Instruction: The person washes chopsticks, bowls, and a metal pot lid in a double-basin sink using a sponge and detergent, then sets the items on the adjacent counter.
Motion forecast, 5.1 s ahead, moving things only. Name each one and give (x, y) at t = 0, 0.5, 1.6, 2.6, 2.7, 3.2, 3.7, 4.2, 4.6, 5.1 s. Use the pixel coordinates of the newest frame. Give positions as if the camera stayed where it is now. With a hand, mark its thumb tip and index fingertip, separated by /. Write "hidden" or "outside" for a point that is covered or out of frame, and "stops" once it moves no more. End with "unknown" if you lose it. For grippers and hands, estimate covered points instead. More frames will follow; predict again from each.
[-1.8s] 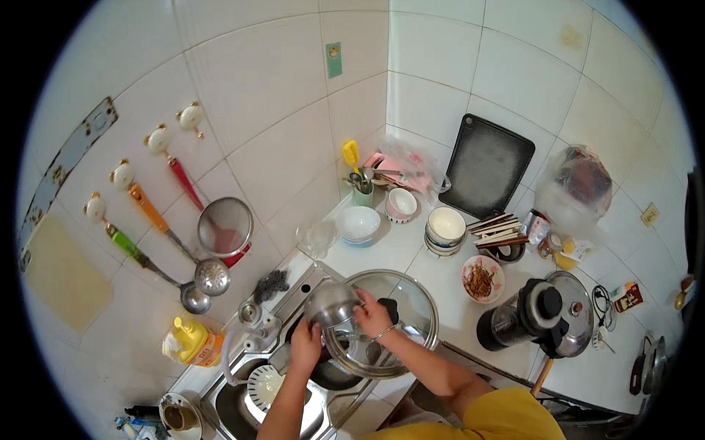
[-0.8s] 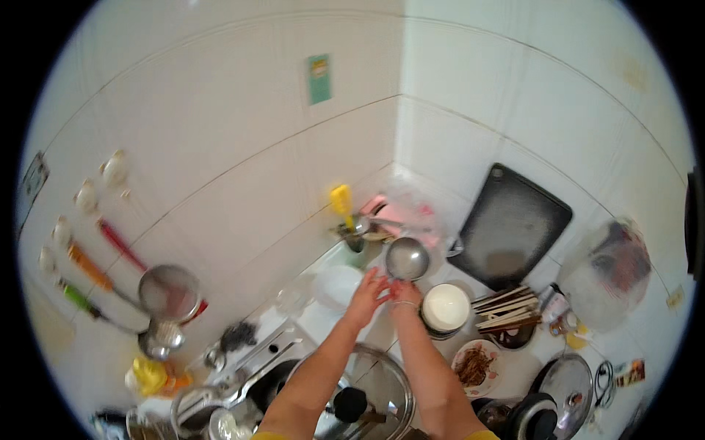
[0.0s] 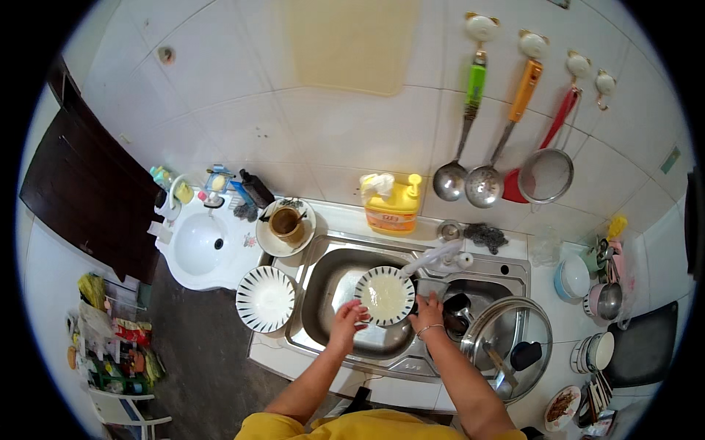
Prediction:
white bowl with blue-striped rim: (384, 295) (384, 295) (384, 295) (384, 295) (384, 295) (384, 295) (386, 298) (389, 301) (409, 316) (438, 333)
small brown cup: (286, 223) (288, 223) (336, 300) (326, 290) stops
white bowl with dark floral pattern: (286, 229) (286, 229) (286, 229) (286, 229) (286, 226) (289, 228) (292, 227) (340, 258) (361, 267) (387, 288)
gray scouring sponge: hidden hidden (394, 292) (403, 305) (404, 305) (406, 324) (387, 334) (391, 335) (419, 355) (448, 373)
left hand: (357, 309)/(359, 302) (288, 230)/(290, 233) (340, 311)/(343, 308) (294, 255)/(303, 258) (290, 247)/(301, 249) (293, 249)/(298, 245) (297, 251)/(299, 246) (324, 279)/(324, 274) (349, 292)/(349, 285) (382, 312)/(383, 306)
right hand: (412, 316)/(419, 297) (424, 307)/(423, 300) (409, 285)/(404, 281) (411, 298)/(413, 296) (415, 298)/(416, 296) (416, 310)/(411, 311) (392, 319)/(398, 325) (396, 324)/(401, 324) (425, 342)/(429, 339) (453, 361)/(462, 351)

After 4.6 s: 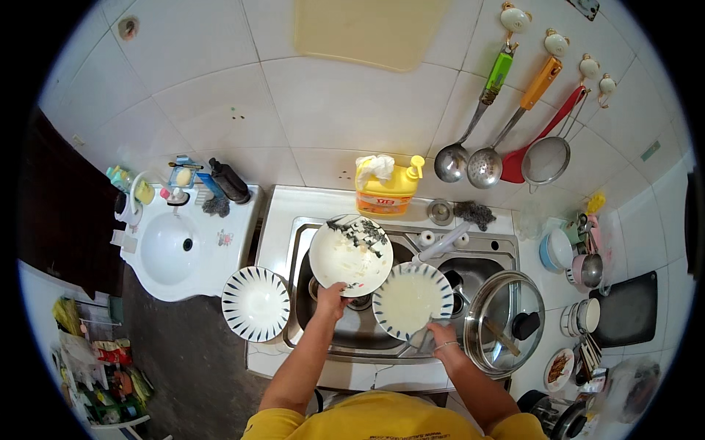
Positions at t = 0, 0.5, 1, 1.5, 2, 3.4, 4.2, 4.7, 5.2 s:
white bowl with blue-striped rim: (412, 301) (444, 315) (438, 316) (433, 319) (436, 302) (370, 274) (372, 274) (381, 276) (385, 279)
white bowl with dark floral pattern: (350, 255) (377, 271) (381, 285) (375, 283) (394, 261) stops
gray scouring sponge: (423, 338) (454, 351) (455, 350) (458, 351) (472, 313) (352, 305) (371, 301) (361, 301) (356, 297)
left hand: (344, 284)/(341, 276) (376, 298)/(374, 292) (377, 311)/(375, 307) (363, 300)/(363, 300) (397, 296)/(403, 292) (346, 280)/(342, 268) (341, 276)/(351, 275) (355, 283)/(352, 276) (352, 282)/(361, 279)
right hand: (428, 324)/(429, 320) (458, 339)/(463, 328) (457, 338)/(460, 331) (457, 338)/(460, 335) (464, 313)/(471, 315) (359, 325)/(359, 306) (383, 313)/(378, 303) (366, 311)/(368, 308) (360, 311)/(364, 309)

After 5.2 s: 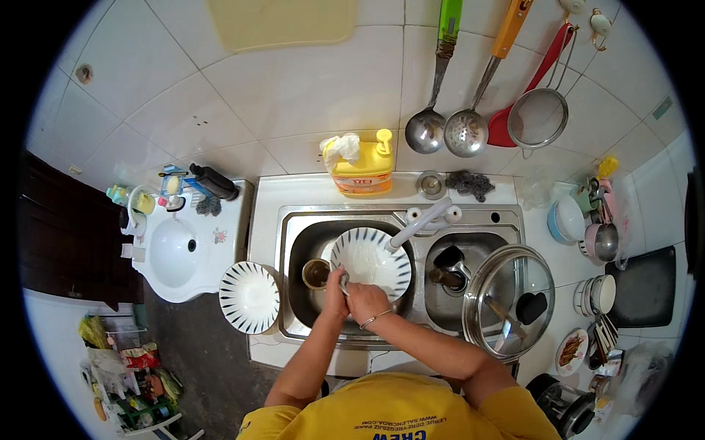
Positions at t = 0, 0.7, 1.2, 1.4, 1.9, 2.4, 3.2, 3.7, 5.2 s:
white bowl with blue-striped rim: (370, 264) (382, 269) (371, 288) (372, 283) (369, 278) (371, 294) (373, 286) (371, 280) (367, 295)
gray scouring sponge: (345, 284) hidden hidden hidden (389, 242) (357, 254) (368, 243) (374, 236) hidden
left hand: (340, 268)/(351, 263) (361, 245)/(362, 237) (342, 273)/(353, 265) (347, 281)/(354, 275) (349, 277)/(355, 270) (358, 282)/(363, 275) (355, 292)/(359, 282) (355, 271)/(363, 267) (337, 306)/(344, 286)
right hand: (350, 298)/(354, 295) (403, 267)/(394, 262) (403, 268)/(391, 265) (403, 243)/(399, 241) (390, 258)/(385, 243) (363, 273)/(356, 257) (391, 253)/(387, 245) (373, 254)/(374, 234) (401, 258)/(391, 260)

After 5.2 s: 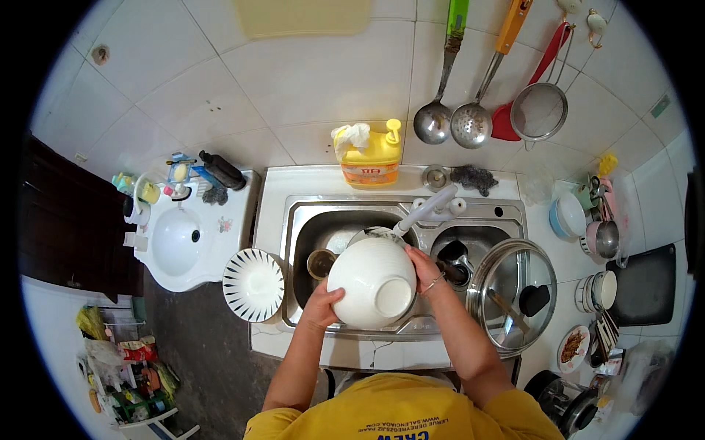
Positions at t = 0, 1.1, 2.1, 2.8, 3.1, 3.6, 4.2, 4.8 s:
white bowl with blue-striped rim: (372, 283) (370, 266) (369, 263) (376, 275) (379, 264) (400, 277) (381, 270) (380, 269)
gray scouring sponge: hidden (406, 251) (386, 258) (410, 277) (420, 284) (435, 265) (403, 249) (369, 232)
left hand: (343, 292)/(350, 274) (347, 268)/(348, 255) (358, 267)/(355, 252) (354, 290)/(354, 269) (347, 261)/(350, 248) (382, 248)/(385, 239) (351, 267)/(362, 263) (367, 263)/(372, 260)
right hand: (406, 248)/(396, 251) (399, 259)/(405, 241) (390, 271)/(392, 253) (413, 248)/(399, 253) (416, 256)/(404, 255) (423, 264)/(418, 263) (396, 236)/(398, 234) (373, 254)/(373, 236)

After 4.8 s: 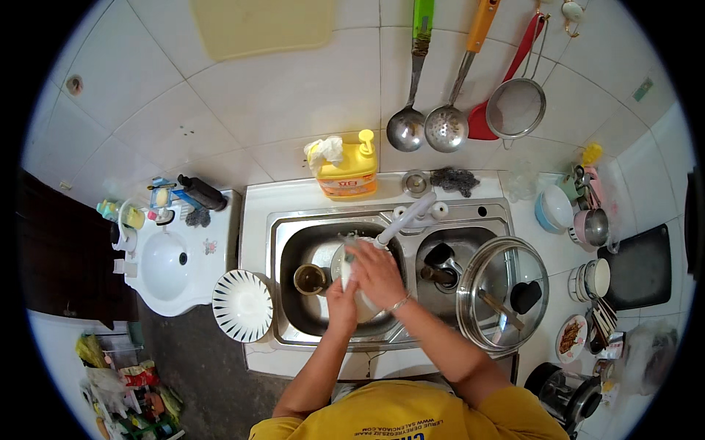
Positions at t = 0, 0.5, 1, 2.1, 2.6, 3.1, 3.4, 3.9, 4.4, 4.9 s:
white bowl with blue-striped rim: (366, 282) (359, 284) (358, 284) (361, 277) (359, 278) (363, 283) (379, 266) (387, 275) (366, 279) (372, 281)
gray scouring sponge: (351, 245) (368, 256) hidden (361, 249) (381, 266) (402, 284) (413, 293) (416, 279) (398, 277) (378, 274)
left hand: (352, 277)/(357, 273) (339, 285)/(345, 276) (324, 288)/(335, 278) (354, 283)/(351, 273) (342, 287)/(342, 273) (331, 291)/(339, 274) (333, 260)/(343, 253) (362, 250)/(368, 245) (327, 286)/(340, 273) (357, 290)/(359, 282)
right hand: (357, 268)/(356, 249) (371, 258)/(363, 250) (396, 257)/(384, 262) (361, 262)/(365, 240) (378, 261)/(375, 248) (402, 263)/(391, 265) (409, 266)/(398, 259) (396, 290)/(393, 283) (406, 256)/(394, 256) (369, 240)/(365, 235)

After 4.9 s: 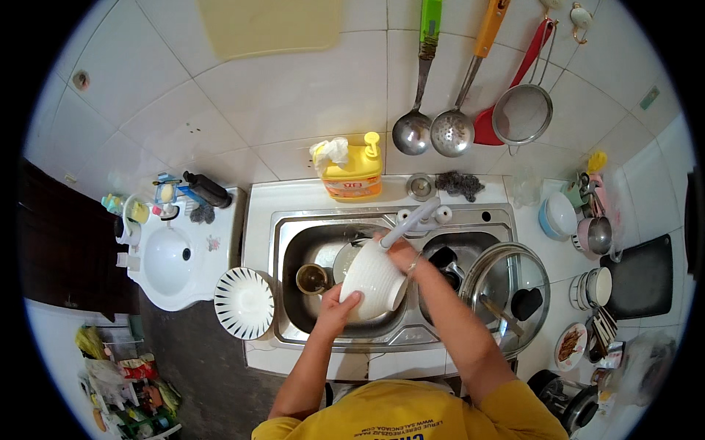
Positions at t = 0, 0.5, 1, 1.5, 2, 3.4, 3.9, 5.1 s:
white bowl with blue-striped rim: (373, 283) (356, 277) (362, 277) (371, 288) (379, 266) (371, 282) stops
gray scouring sponge: (380, 277) (360, 273) (363, 255) hidden hidden (371, 302) (365, 306) (371, 236)
left hand: (358, 291)/(360, 284) (336, 276)/(340, 267) (350, 284)/(352, 276) (348, 294)/(353, 285) (339, 256)/(353, 252) (341, 281)/(353, 276) (327, 272)/(346, 270) (353, 279)/(357, 275)
right hand: (372, 243)/(368, 237) (369, 293)/(358, 271) (369, 273)/(367, 254) (383, 249)/(377, 250) (416, 252)/(397, 249) (380, 318)/(366, 304) (374, 316)/(372, 308) (367, 254)/(363, 234)

